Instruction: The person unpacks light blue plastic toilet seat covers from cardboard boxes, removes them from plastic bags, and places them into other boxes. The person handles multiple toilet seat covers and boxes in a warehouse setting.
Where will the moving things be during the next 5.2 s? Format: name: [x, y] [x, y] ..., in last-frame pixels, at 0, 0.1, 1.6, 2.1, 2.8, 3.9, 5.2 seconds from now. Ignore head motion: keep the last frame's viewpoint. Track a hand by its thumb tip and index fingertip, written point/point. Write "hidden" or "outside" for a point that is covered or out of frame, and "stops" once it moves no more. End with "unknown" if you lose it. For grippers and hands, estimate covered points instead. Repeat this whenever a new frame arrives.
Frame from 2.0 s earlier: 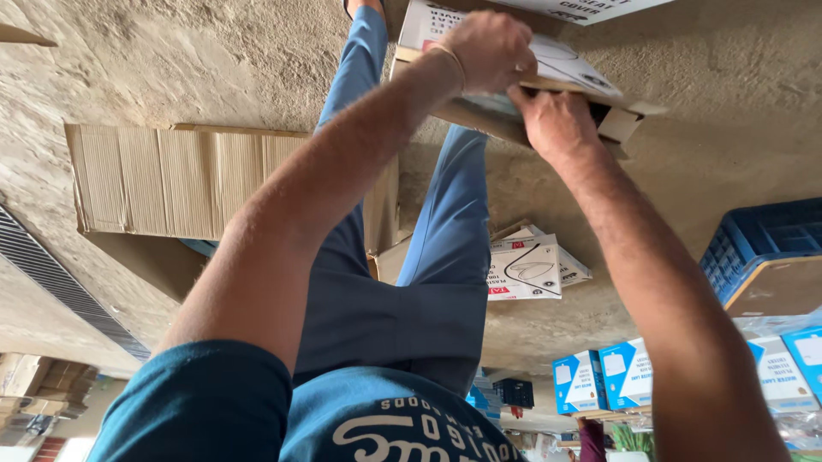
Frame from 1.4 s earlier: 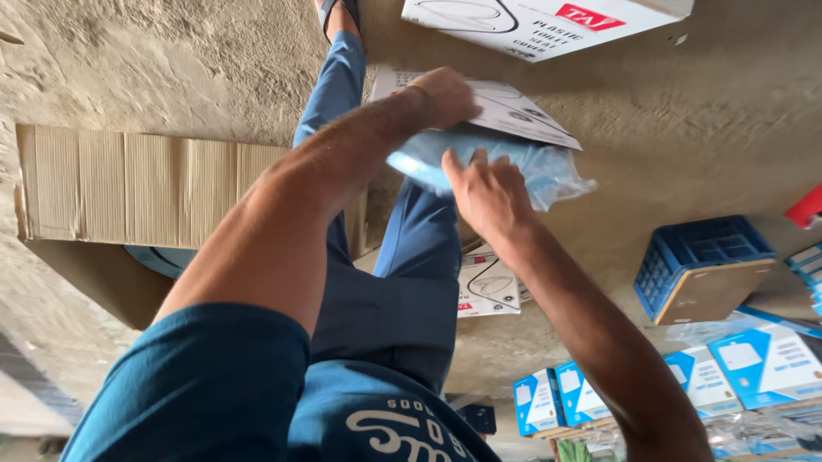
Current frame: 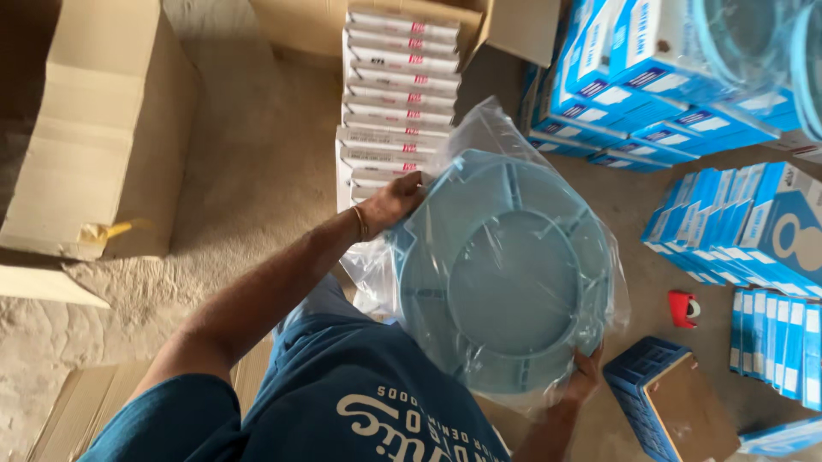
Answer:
light blue toilet seat cover in clear bag: [507, 273] [511, 275] [456, 200] [452, 189] [483, 195] [520, 232] [500, 210]
left hand: [429, 195]/[437, 190] [435, 196]/[448, 181] [334, 192]/[332, 179] [325, 194]/[319, 190] [374, 190]/[360, 144] [401, 149]/[407, 147] [391, 151]/[399, 134]
right hand: [566, 346]/[572, 327] [561, 344]/[568, 325] [519, 263]/[524, 245] [519, 249]/[524, 233] [542, 260]/[549, 243] [638, 289]/[631, 278] [605, 264]/[612, 252]

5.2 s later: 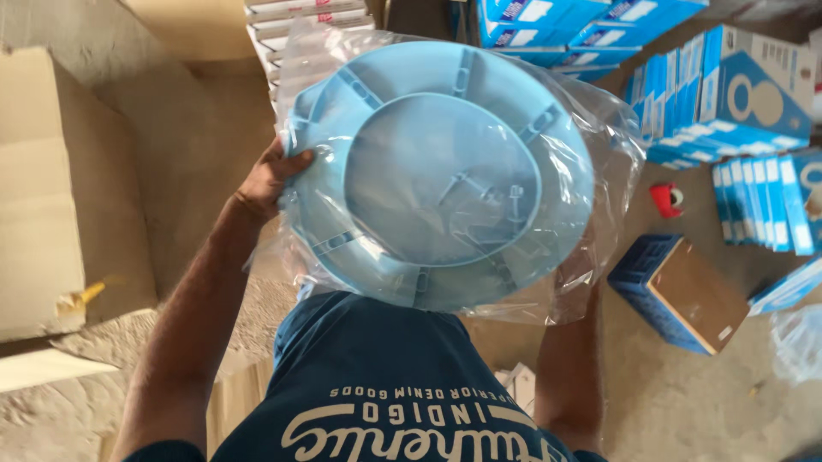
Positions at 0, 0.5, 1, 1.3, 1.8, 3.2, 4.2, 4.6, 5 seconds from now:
light blue toilet seat cover in clear bag: [439, 175] [441, 185] [439, 191] [415, 177] [405, 181] [317, 167] [436, 130] [457, 203] [465, 242]
left hand: [308, 154]/[314, 132] [326, 172]/[322, 136] [321, 147]/[315, 152] [296, 131]/[302, 132] [283, 159]/[291, 152] [183, 89]/[190, 98] [281, 67]/[287, 59] [361, 128]/[365, 120] [401, 152]/[402, 149]
right hand: [559, 194]/[565, 179] [565, 206]/[569, 191] [544, 224]/[547, 205] [530, 221]/[529, 212] [545, 187]/[540, 202] [451, 205]/[462, 185] [566, 175]/[571, 160] [549, 258]/[550, 250] [540, 317]/[539, 311]

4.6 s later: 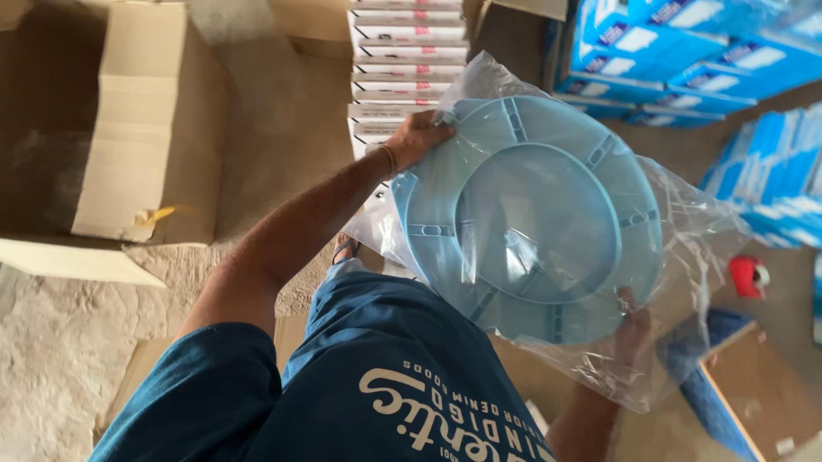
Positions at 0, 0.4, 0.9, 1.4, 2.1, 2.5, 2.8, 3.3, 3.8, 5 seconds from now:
light blue toilet seat cover in clear bag: [530, 221] [531, 261] [561, 342] [590, 367] [726, 349] [771, 277] outside outside [812, 0] outside
left hand: [452, 133]/[456, 126] [485, 161]/[486, 159] [540, 232]/[541, 229] [552, 253]/[553, 245] [677, 243]/[670, 235] [722, 180]/[708, 183] [788, 122]/[773, 125] outside outside outside
right hand: [620, 296]/[623, 288] [598, 356]/[598, 349] outside/[610, 452] outside outside outside outside outside outside/[812, 84] outside

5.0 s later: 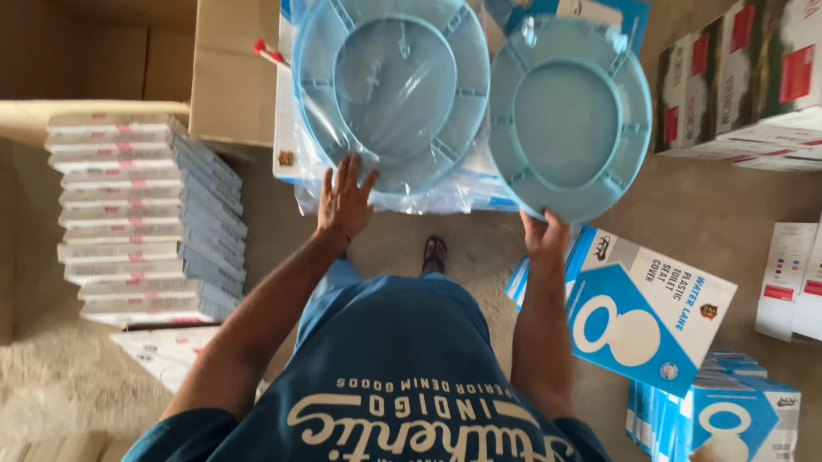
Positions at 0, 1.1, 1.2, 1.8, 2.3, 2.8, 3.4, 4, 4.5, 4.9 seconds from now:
light blue toilet seat cover in clear bag: [392, 87] [382, 71] stops
white TAJ seat cover box: [173, 353] [173, 353] [173, 353] [173, 353] [173, 353] [176, 411] [153, 449] outside outside outside
left hand: [372, 209]/[375, 172] [339, 376]/[331, 373] [342, 404]/[337, 400] outside outside outside outside outside outside outside
right hand: [550, 207]/[556, 191] [470, 287]/[473, 289] [466, 295]/[468, 297] [404, 373]/[405, 372] [281, 367]/[284, 367] [214, 373]/[215, 360] [193, 430]/[193, 433] outside [238, 393]/[239, 390] [248, 388]/[250, 386]

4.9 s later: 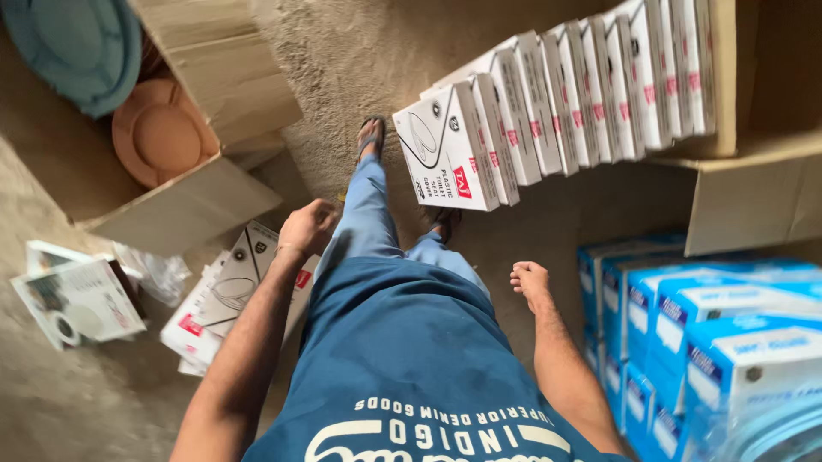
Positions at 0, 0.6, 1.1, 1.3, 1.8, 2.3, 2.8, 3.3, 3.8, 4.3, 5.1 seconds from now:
white TAJ seat cover box: [443, 149] [410, 88] [419, 99] [421, 106] [418, 106] [417, 99] [405, 85] [379, 90] [365, 87] [371, 95] outside
light blue toilet seat cover in clear bag: hidden hidden hidden hidden hidden [415, 148] [400, 126] [378, 121] [396, 83] [526, 130] [508, 92]
left hand: [335, 219]/[332, 214] [413, 140]/[421, 139] [423, 137]/[422, 137] [425, 138]/[428, 141] [429, 134]/[434, 131] [428, 130]/[430, 130] [387, 89]/[396, 62] [373, 118]/[355, 88] [381, 125]/[375, 103] [398, 118]/[382, 123] outside
right hand: [514, 267]/[511, 265] [430, 173]/[452, 160] [412, 157]/[420, 137] [407, 156]/[428, 136] [411, 163]/[445, 153] [409, 164]/[418, 164] [409, 155]/[418, 145] [394, 130]/[395, 136] [429, 106]/[423, 82] [592, 184]/[602, 156] [543, 204]/[564, 192]

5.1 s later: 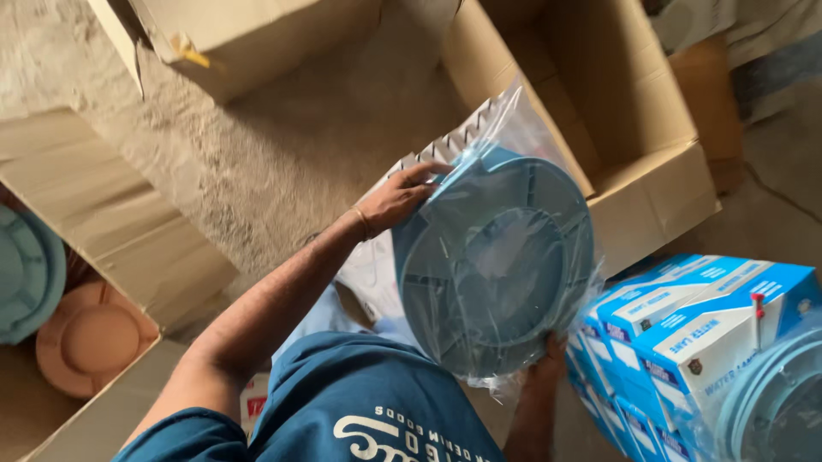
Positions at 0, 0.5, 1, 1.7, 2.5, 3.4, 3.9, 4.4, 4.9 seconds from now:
light blue toilet seat cover in clear bag: [496, 259] [484, 205] [475, 198] [474, 172] [556, 117] [609, 84] [666, 11] outside outside
left hand: [438, 191]/[453, 168] [405, 104]/[423, 73] [403, 76]/[416, 67] [417, 52]/[427, 35] outside outside outside outside outside
right hand: [551, 335]/[562, 315] [561, 300]/[594, 272] [577, 287]/[600, 260] [555, 286]/[572, 276] [668, 234]/[709, 210] outside/[780, 156] outside outside unknown

